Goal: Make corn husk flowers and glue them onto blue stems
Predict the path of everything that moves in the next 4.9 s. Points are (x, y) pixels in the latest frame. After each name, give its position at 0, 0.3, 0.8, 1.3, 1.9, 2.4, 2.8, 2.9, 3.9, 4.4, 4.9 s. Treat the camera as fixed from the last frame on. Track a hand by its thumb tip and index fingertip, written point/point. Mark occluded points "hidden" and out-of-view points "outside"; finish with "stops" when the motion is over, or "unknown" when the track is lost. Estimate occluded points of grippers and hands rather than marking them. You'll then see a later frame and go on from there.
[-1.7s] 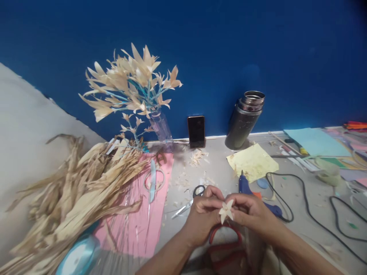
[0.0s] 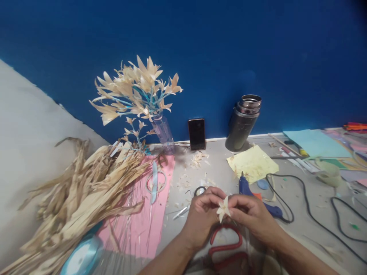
small corn husk flower: (223, 209) (224, 209) (220, 205) (213, 194) (222, 205) (227, 204) (222, 206) (221, 205) (223, 207) (222, 210) (211, 197)
left hand: (231, 213)/(225, 211) (233, 218)/(229, 210) (223, 204)/(222, 207) (221, 199)/(218, 203) (225, 206)/(224, 209) (230, 211)/(231, 206) (233, 212)/(226, 212) (234, 212)/(226, 213) (229, 208)/(227, 208) (225, 208)/(225, 215) (221, 199)/(217, 207)
right hand: (225, 211)/(226, 218) (226, 211)/(228, 220) (225, 207)/(223, 210) (231, 203)/(228, 206) (234, 208)/(231, 211) (228, 206)/(226, 213) (227, 208)/(226, 216) (227, 209)/(225, 216) (227, 206)/(226, 214) (227, 211)/(229, 218) (218, 222)/(214, 223)

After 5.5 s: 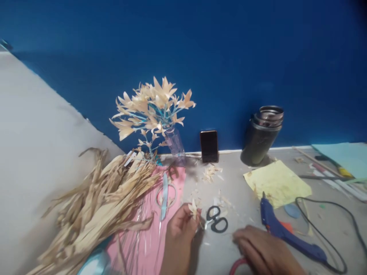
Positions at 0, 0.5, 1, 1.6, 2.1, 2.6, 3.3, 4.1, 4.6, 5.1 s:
small corn husk flower: (194, 208) (174, 219) outside (244, 251) (277, 213) (253, 222) (234, 242) (234, 241) (226, 238) (241, 235)
left hand: (199, 213)/(196, 218) (181, 229)/(185, 230) outside (253, 262)/(249, 258) (232, 234)/(230, 246) (236, 236)/(233, 234) (245, 249)/(237, 255) (237, 245)/(234, 251) (230, 239)/(229, 242) (244, 250)/(234, 224)
right hand: (240, 245)/(235, 249) (240, 242)/(234, 230) unknown

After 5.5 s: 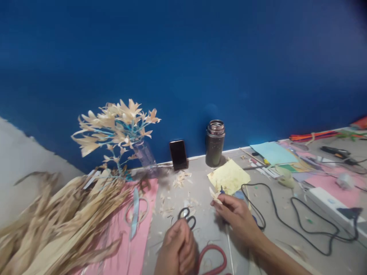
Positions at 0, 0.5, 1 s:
small corn husk flower: (216, 197) (246, 156) (238, 159)
right hand: (214, 202)/(218, 213) (250, 157)/(251, 160) (241, 164)/(242, 163)

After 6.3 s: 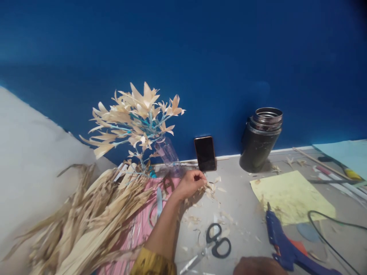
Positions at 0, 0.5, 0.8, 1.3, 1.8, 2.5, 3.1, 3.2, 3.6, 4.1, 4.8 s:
small corn husk petal piece: (208, 184) (216, 179) (253, 220) (241, 239) (256, 238) (253, 242) (260, 240) (259, 240) (231, 244) (236, 198) (234, 202)
left hand: (205, 181)/(206, 183) (215, 180)/(215, 181) (255, 220)/(263, 223) (243, 249)/(235, 245) outside outside outside outside outside outside outside

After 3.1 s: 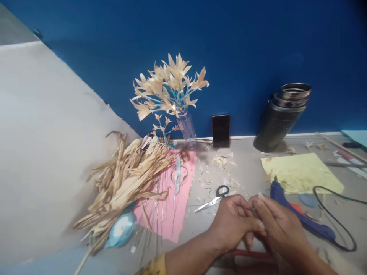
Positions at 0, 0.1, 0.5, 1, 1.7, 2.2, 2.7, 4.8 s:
small corn husk petal piece: (260, 196) (260, 196) (235, 198) (245, 168) (242, 172) stops
thin wire stem: hidden hidden hidden hidden hidden (195, 208) (222, 214) outside
left hand: (272, 229)/(251, 215) (256, 229)/(244, 224) (212, 218)/(212, 233) (221, 229)/(223, 233) (216, 233)/(218, 243) (184, 216)/(188, 219) (193, 212)/(198, 216) unknown
right hand: (254, 200)/(252, 214) (253, 200)/(249, 212) (241, 203)/(232, 206) (251, 177)/(246, 172) (242, 222)/(237, 226) (242, 216)/(242, 222) (246, 203)/(245, 208) outside

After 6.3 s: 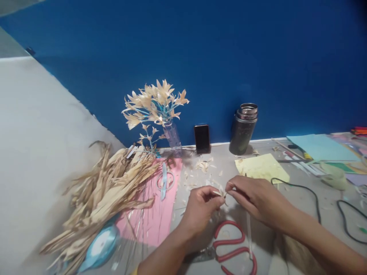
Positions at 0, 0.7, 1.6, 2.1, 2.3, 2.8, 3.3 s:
small corn husk flower: (221, 192) (207, 186) (206, 188) (207, 188) (208, 190) (209, 191) (213, 192)
thin wire stem: (227, 194) (215, 202) (216, 200) (217, 202) (217, 203) (218, 204) (219, 200)
left hand: (226, 200)/(223, 201) (211, 187)/(212, 191) (213, 189)/(213, 195) (213, 189)/(213, 194) (215, 191)/(214, 194) stops
right hand: (231, 191)/(228, 195) (218, 199)/(217, 218) (216, 199)/(220, 210) stops

